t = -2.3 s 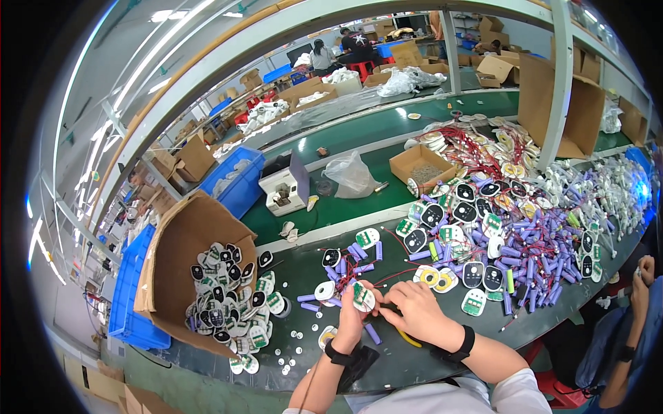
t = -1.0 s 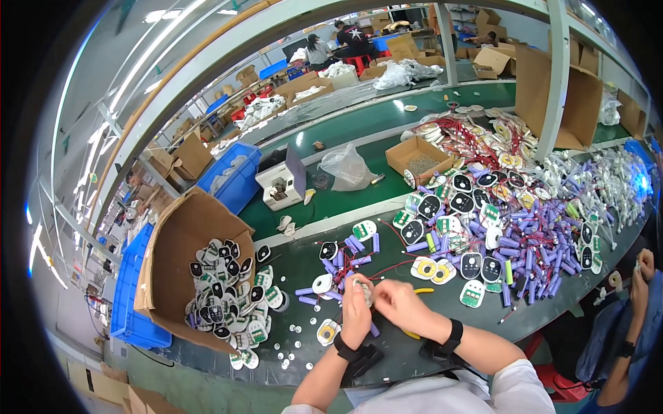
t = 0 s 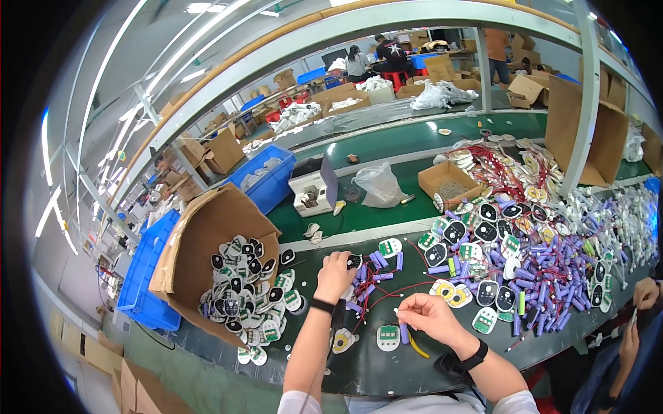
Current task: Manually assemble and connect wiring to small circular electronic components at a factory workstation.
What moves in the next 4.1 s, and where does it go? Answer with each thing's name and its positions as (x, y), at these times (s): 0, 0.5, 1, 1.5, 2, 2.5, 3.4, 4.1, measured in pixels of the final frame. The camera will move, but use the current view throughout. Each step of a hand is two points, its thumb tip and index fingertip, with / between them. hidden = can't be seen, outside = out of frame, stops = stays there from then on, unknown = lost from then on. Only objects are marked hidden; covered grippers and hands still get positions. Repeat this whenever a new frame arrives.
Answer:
black-faced oval housing with green circuit board: (353, 262) (345, 254) (340, 256) (342, 264) (348, 220) (379, 237) (394, 291) (395, 296)
purple battery with red and black lead: (404, 332) (405, 331) (406, 331) (412, 333) (407, 353) (410, 343) (418, 334) hidden
left hand: (355, 271)/(350, 257) (338, 253)/(337, 252) (330, 252)/(336, 252) (326, 267)/(330, 262) (346, 236)/(344, 233) (376, 240)/(376, 231) (398, 304)/(394, 285) (389, 294)/(396, 291)
right hand: (401, 314)/(399, 313) (400, 313)/(400, 311) (404, 313)/(402, 311) (407, 314)/(406, 312) (400, 333)/(398, 330) (404, 319)/(403, 317) (406, 307)/(408, 302) (407, 308)/(407, 304)

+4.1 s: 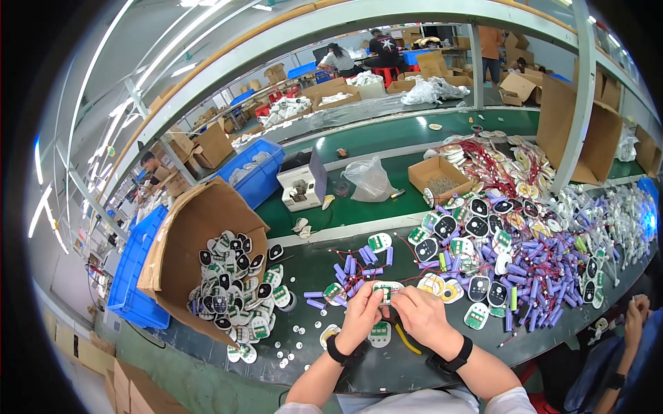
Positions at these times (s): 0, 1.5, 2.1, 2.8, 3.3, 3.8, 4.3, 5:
black-faced oval housing with green circuit board: (386, 292) (390, 291) (391, 291) (391, 291) (390, 292) (389, 292) (371, 282) (367, 280)
left hand: (380, 290)/(387, 286) (393, 302)/(391, 280) (394, 301)/(391, 281) (396, 301)/(393, 279) (395, 303)/(392, 280) (389, 302)/(387, 279) (368, 289)/(371, 283) (363, 288)/(366, 282)
right hand: (398, 304)/(399, 300) (404, 301)/(406, 298) (404, 302)/(407, 299) (405, 302)/(408, 298) (403, 304)/(406, 301) (397, 308)/(400, 303) (390, 313)/(388, 304) (388, 315)/(390, 312)

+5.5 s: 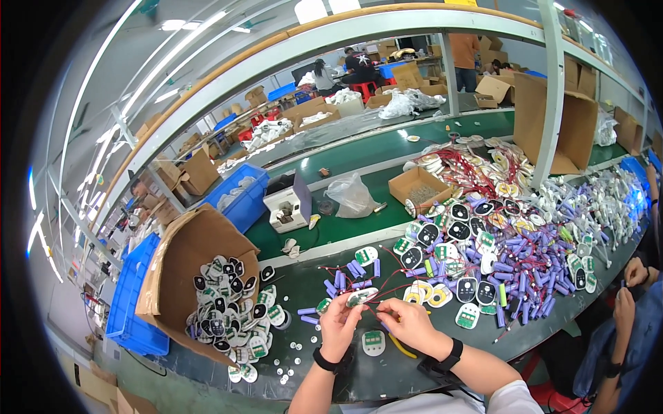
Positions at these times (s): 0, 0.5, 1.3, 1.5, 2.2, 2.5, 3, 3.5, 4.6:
black-faced oval housing with green circuit board: (362, 297) (372, 306) (340, 305) (342, 307) (358, 308) (360, 308) (363, 309) stops
yellow-handled cutting pliers: (400, 345) (404, 320) (391, 305) (391, 312) (381, 329) stops
purple battery with red and black lead: hidden (383, 323) (357, 331) (360, 333) (364, 343) stops
left hand: (361, 308)/(357, 298) (364, 318)/(363, 310) (324, 294)/(340, 297) (325, 293)/(343, 294) (343, 295)/(366, 298) (347, 297)/(366, 298) (350, 298)/(368, 300) stops
right hand: (380, 317)/(382, 308) (397, 348)/(405, 337) (414, 305)/(380, 305) (397, 319)/(390, 323) (386, 340)/(389, 331) (387, 340)/(390, 332) stops

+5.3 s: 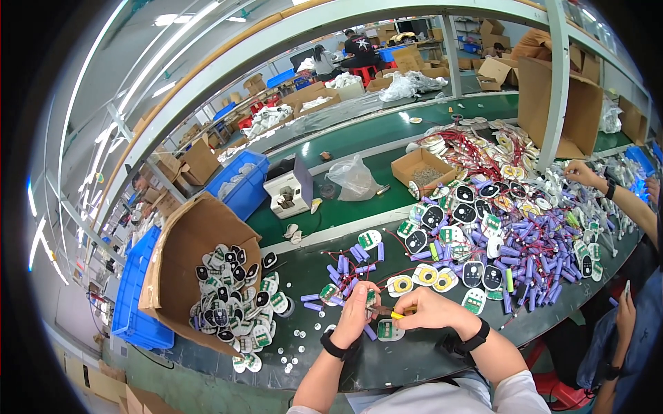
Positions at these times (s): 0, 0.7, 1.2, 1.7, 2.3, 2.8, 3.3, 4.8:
black-faced oval housing with green circuit board: (371, 299) (368, 297) (368, 297) (366, 297) (360, 296) (361, 295) (342, 292) (342, 279)
yellow-handled cutting pliers: (393, 314) (389, 317) (389, 315) (386, 318) (383, 317) (384, 317) (409, 328) (449, 338)
left hand: (362, 286)/(378, 292) (358, 286)/(373, 291) (358, 285)/(374, 290) (356, 285)/(371, 290) (350, 284)/(366, 287) (351, 283)/(367, 285) (321, 275)/(345, 278) (338, 276)/(335, 262)
right hand: (397, 325)/(399, 323) (392, 328)/(394, 321) (394, 328)/(395, 323) (388, 328)/(393, 321) (384, 327)/(390, 322) (385, 330)/(390, 325) (404, 339)/(413, 336) (442, 331)/(448, 321)

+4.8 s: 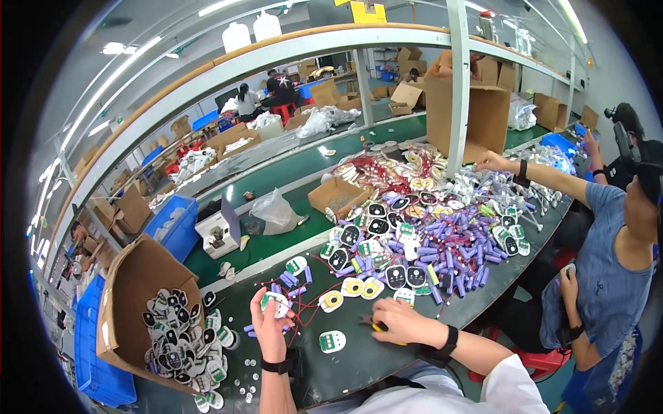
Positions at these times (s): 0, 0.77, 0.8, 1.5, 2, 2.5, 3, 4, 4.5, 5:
white oval housing with green circuit board: (331, 342) (331, 342) (331, 342) (331, 342) (331, 342) (331, 342) (331, 342) (327, 341) (302, 310) (301, 304)
black-faced oval housing with green circuit board: (276, 304) (286, 311) (285, 311) (301, 309) (300, 312) (310, 308) (301, 304) (307, 315) stops
yellow-handled cutting pliers: (375, 325) (352, 290) stops
left hand: (271, 302)/(266, 290) (283, 306)/(277, 296) (282, 307)/(277, 296) (301, 310)/(303, 298) (311, 312)/(312, 311) (311, 313)/(316, 306) (302, 310)/(296, 296) (333, 346)/(324, 327) (318, 324)/(306, 304) (309, 315)/(301, 297)
right hand: (380, 335)/(383, 325) (435, 252)/(434, 249) (434, 248)/(434, 244) (328, 270)/(321, 278) (310, 309)/(311, 297) (314, 301)/(311, 299) (318, 308)/(317, 306) (323, 303)/(324, 301) (323, 315)/(323, 314) (320, 314)/(320, 312)

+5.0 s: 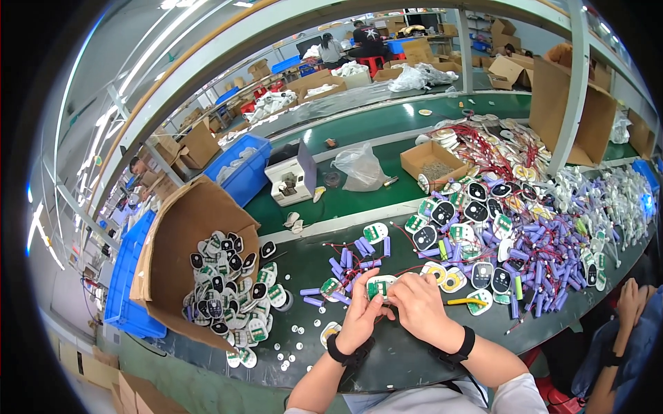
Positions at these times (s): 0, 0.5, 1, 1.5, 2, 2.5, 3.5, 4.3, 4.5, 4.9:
white oval housing with green circuit board: (380, 288) (381, 290) (379, 287) (375, 279) (365, 287) (349, 310) (380, 307) (377, 294) (379, 295) (374, 291)
purple battery with red and black lead: hidden hidden hidden hidden hidden (386, 357) (407, 347) (401, 326) (399, 335) (401, 330)
left hand: (382, 295)/(378, 271) (386, 298)/(380, 276) (382, 294)/(376, 276) (374, 288)/(375, 279) (362, 295)/(359, 282) (346, 315)/(348, 299) (377, 311)/(382, 297) (376, 298)/(379, 288) (379, 298)/(382, 288) (377, 295)/(370, 277)
right hand: (395, 297)/(396, 296) (394, 299)/(395, 298) (390, 296)/(391, 297) (391, 292)/(394, 290) (388, 299)/(394, 296) (434, 316)/(439, 309) (469, 257)/(470, 256) (486, 221)/(481, 222) (472, 231)/(457, 218) (402, 293)/(395, 285)

